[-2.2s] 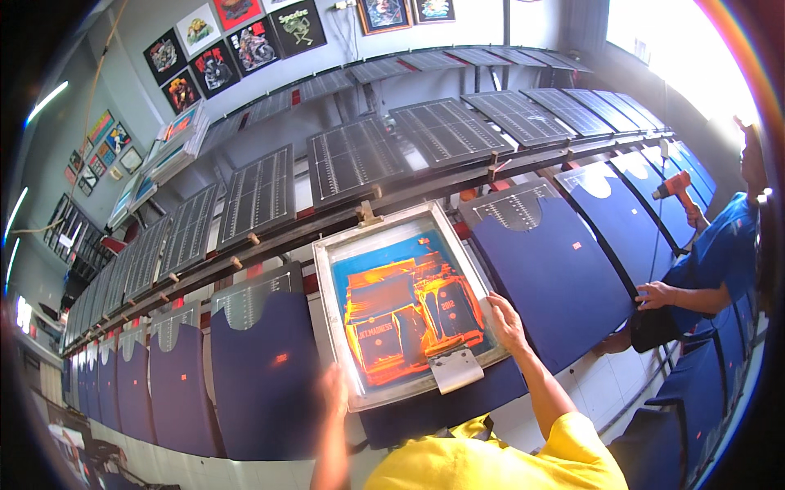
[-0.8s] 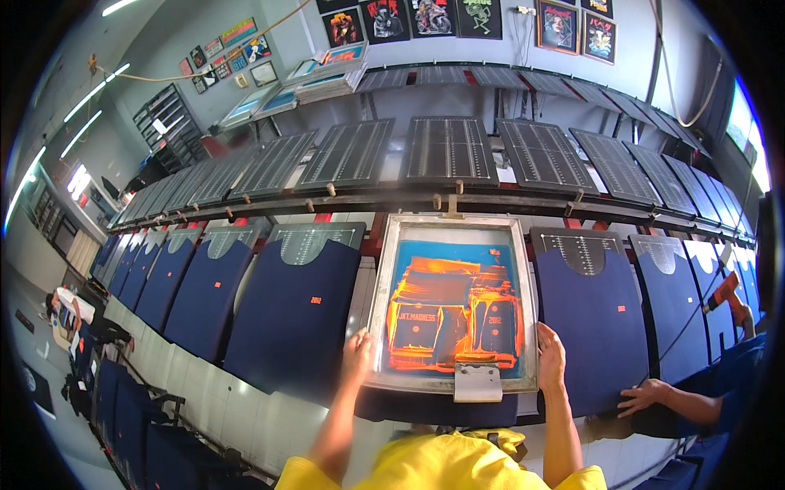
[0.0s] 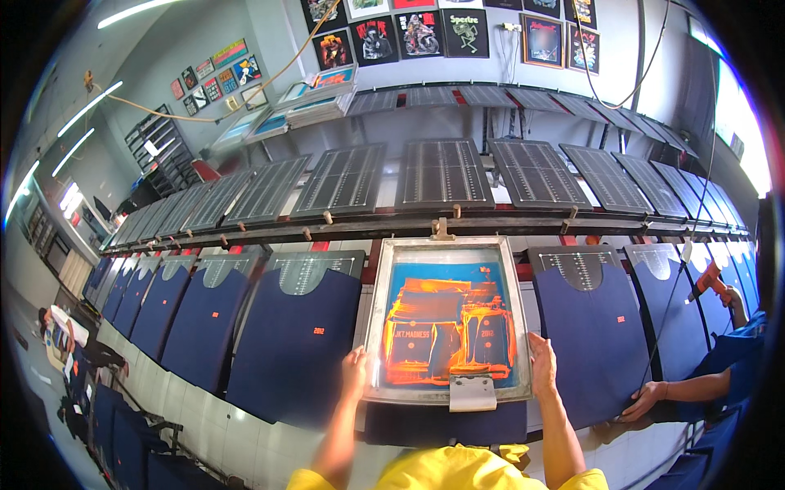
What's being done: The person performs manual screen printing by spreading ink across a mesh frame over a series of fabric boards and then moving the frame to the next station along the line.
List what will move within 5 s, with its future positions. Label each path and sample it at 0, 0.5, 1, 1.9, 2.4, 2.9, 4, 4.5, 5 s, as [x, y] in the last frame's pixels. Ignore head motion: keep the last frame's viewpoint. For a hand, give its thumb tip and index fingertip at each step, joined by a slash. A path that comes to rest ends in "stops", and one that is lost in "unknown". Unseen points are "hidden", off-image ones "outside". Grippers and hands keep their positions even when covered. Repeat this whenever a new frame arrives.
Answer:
small metal-handled squeegee: [472, 393] [472, 393] [470, 387] [490, 302] [487, 365] [484, 348] [481, 325] [469, 393] [472, 395]
left hand: [365, 351]/[365, 346] [367, 350]/[363, 344] [447, 411]/[457, 422] [437, 403]/[453, 411] [457, 393]/[455, 376] [469, 362]/[475, 349] [462, 334]/[466, 323] [453, 411]/[459, 395] [379, 362]/[374, 345]
right hand: [548, 339]/[530, 334] [525, 348]/[522, 338] [489, 403]/[481, 380] [492, 318]/[497, 303] [496, 378]/[494, 363] [496, 360]/[493, 348] [488, 332]/[486, 323] [471, 414]/[475, 388] [515, 366]/[519, 356]

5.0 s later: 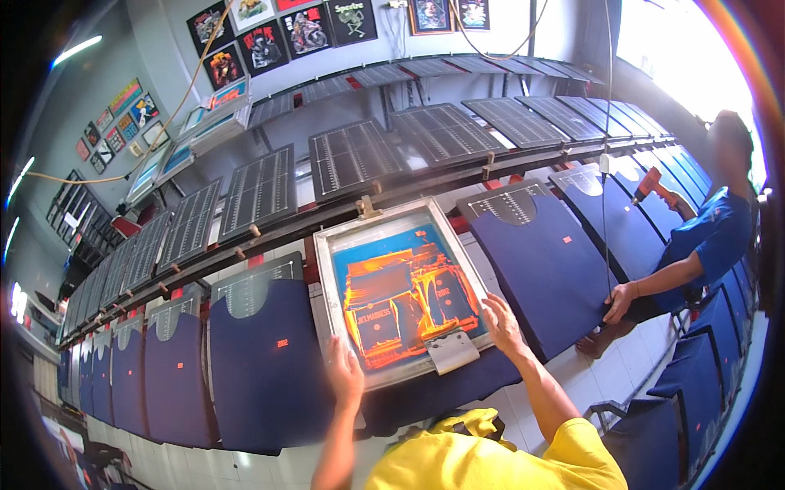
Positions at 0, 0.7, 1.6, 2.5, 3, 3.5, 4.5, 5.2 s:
metal screen printing frame with blue mesh and orange ink: [400, 295] [401, 295] [270, 342] [265, 335] [260, 335] [257, 338] [250, 337] [246, 336]
small metal-handled squeegee: [453, 352] [453, 352] [453, 352] [453, 352] [296, 400] [292, 369] [302, 379] [284, 335]
left hand: [351, 354]/[340, 339] [339, 348]/[333, 342] [222, 381]/[224, 376] [223, 375]/[223, 368] [236, 397]/[244, 401] [278, 411]/[291, 417] [275, 417]/[284, 413] [279, 347]/[280, 332]
right hand: [483, 312]/[483, 302] [511, 284]/[492, 282] [356, 348]/[356, 333] [339, 348]/[343, 333] [302, 415]/[290, 388] [301, 378]/[289, 364] [315, 385]/[303, 371] [300, 342]/[295, 333]

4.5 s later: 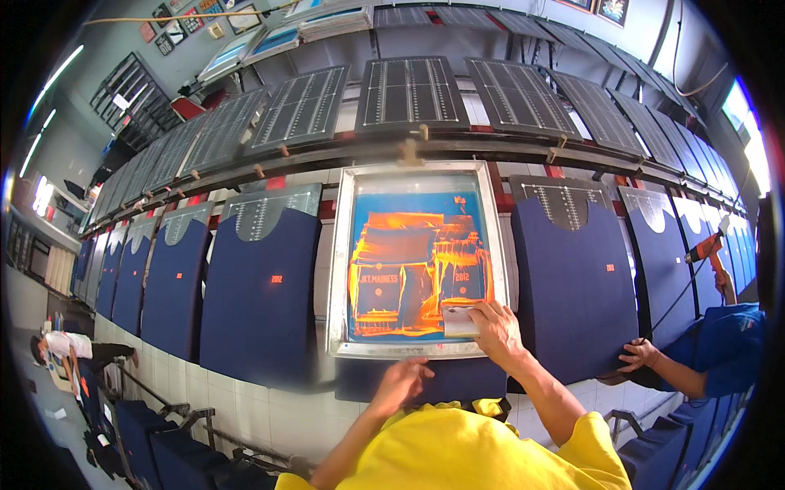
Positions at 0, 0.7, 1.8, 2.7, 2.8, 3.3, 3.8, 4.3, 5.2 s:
small metal-handled squeegee: [465, 321] [461, 267] [447, 315] [451, 347] stops
left hand: [417, 363]/[425, 358] [443, 279]/[452, 261] [435, 327]/[442, 308] [349, 311]/[342, 296] [336, 307]/[326, 293] [333, 304]/[330, 296] [326, 308]/[323, 299] [325, 314]/[321, 307] [316, 311]/[314, 306]
right hand: [478, 330]/[473, 313] [468, 277]/[468, 266] [465, 316]/[460, 307] [496, 312]/[502, 299] [504, 301]/[507, 289] [518, 296]/[509, 284] [547, 302]/[521, 285] [536, 291]/[513, 276] [530, 285]/[509, 273]

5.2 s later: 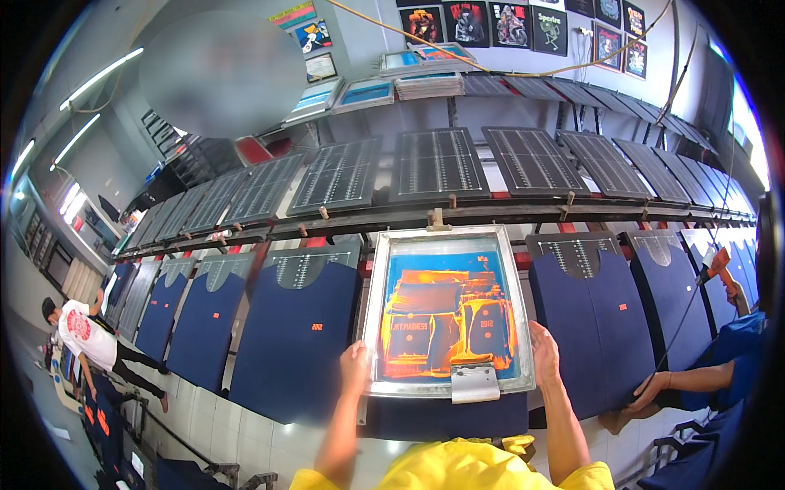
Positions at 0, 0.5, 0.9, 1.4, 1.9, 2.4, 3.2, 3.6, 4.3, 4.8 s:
small metal-handled squeegee: [475, 383] [475, 383] [475, 384] [483, 340] [486, 287] [487, 362] [487, 337] [485, 355] [470, 376] [470, 382]
left hand: [362, 345]/[362, 342] [372, 346]/[364, 341] [419, 393]/[429, 402] [445, 395]/[451, 405] [440, 399]/[450, 406] [450, 390]/[453, 383] [470, 340]/[477, 325] [472, 367]/[477, 350] [459, 387]/[463, 371] [440, 392]/[444, 377]
right hand: [545, 331]/[530, 323] [524, 341]/[521, 327] [493, 403]/[485, 377] [492, 349]/[488, 332] [491, 305]/[496, 293] [503, 371]/[495, 355] [498, 337]/[495, 327] [500, 357]/[494, 348] [485, 379]/[479, 368] [475, 395]/[482, 371]

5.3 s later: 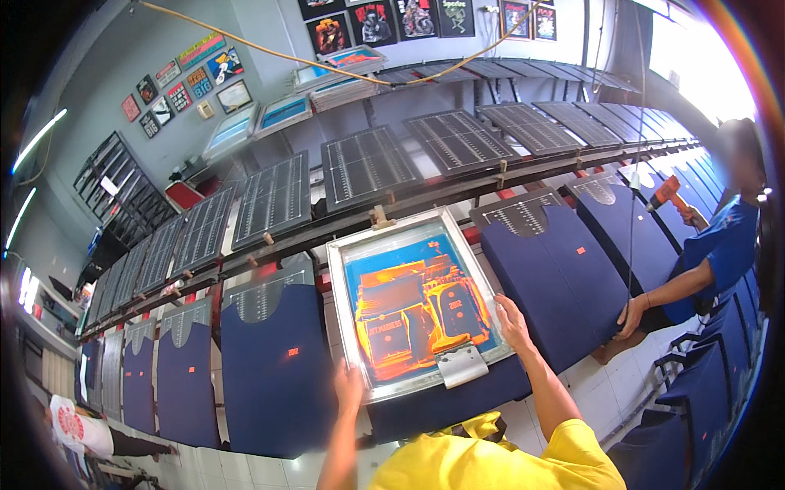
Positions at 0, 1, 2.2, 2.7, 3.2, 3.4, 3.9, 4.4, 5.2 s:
metal screen printing frame with blue mesh and orange ink: [412, 304] [359, 326] [272, 344] [282, 343] [271, 346] [266, 348] [270, 345] [274, 346] [267, 345]
small metal-handled squeegee: [462, 366] [462, 366] [462, 366] [462, 366] [462, 366] [366, 398] [362, 343] [352, 329] [372, 393]
left hand: [352, 365]/[344, 358] [303, 384]/[300, 374] [231, 382]/[232, 378] [240, 383]/[239, 377] [229, 392]/[229, 386] [266, 420]/[280, 425] [287, 410]/[303, 417] [292, 422]/[307, 430] [279, 414]/[280, 401]
right hand: [497, 309]/[495, 299] [486, 324]/[466, 316] [350, 348]/[348, 340] [354, 351]/[354, 345] [318, 398]/[314, 378] [317, 425]/[299, 403] [311, 365]/[298, 351] [310, 339]/[299, 325] [323, 403]/[308, 391]

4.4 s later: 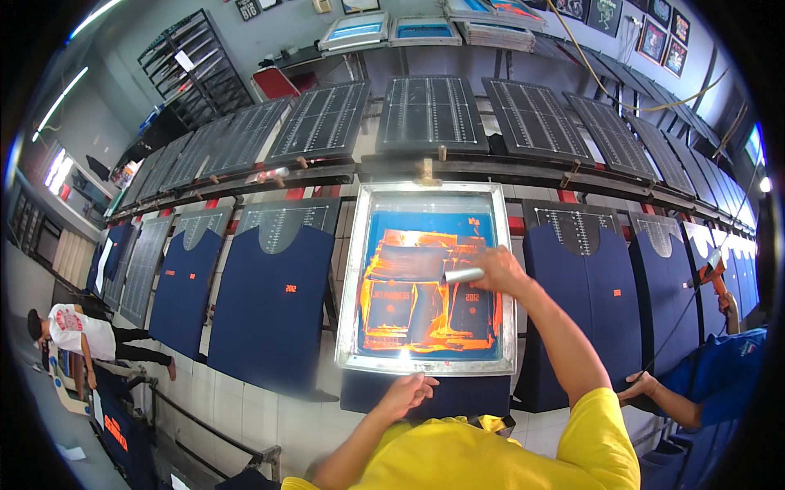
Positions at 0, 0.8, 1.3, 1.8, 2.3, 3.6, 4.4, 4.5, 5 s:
metal screen printing frame with blue mesh and orange ink: [428, 279] [432, 278] [432, 278] [432, 278] [432, 278] [430, 280] [340, 286] [332, 286] [272, 277]
small metal-handled squeegee: [466, 274] [470, 348] [471, 276] [469, 335] [460, 321] [454, 361] stops
left hand: [421, 374]/[435, 384] [440, 369]/[441, 353] [455, 280]/[461, 267] [452, 344]/[458, 328] [441, 328]/[447, 313] [341, 313]/[341, 305] [274, 321]/[277, 309] [268, 321]/[272, 310] [224, 302]/[229, 295]
right hand: [476, 283]/[469, 264] [488, 361]/[480, 346] [485, 286]/[481, 275] [486, 338]/[481, 327] [477, 322]/[474, 315] [524, 314]/[518, 302] [472, 335]/[455, 314] [462, 335]/[446, 315] [352, 313]/[352, 300]

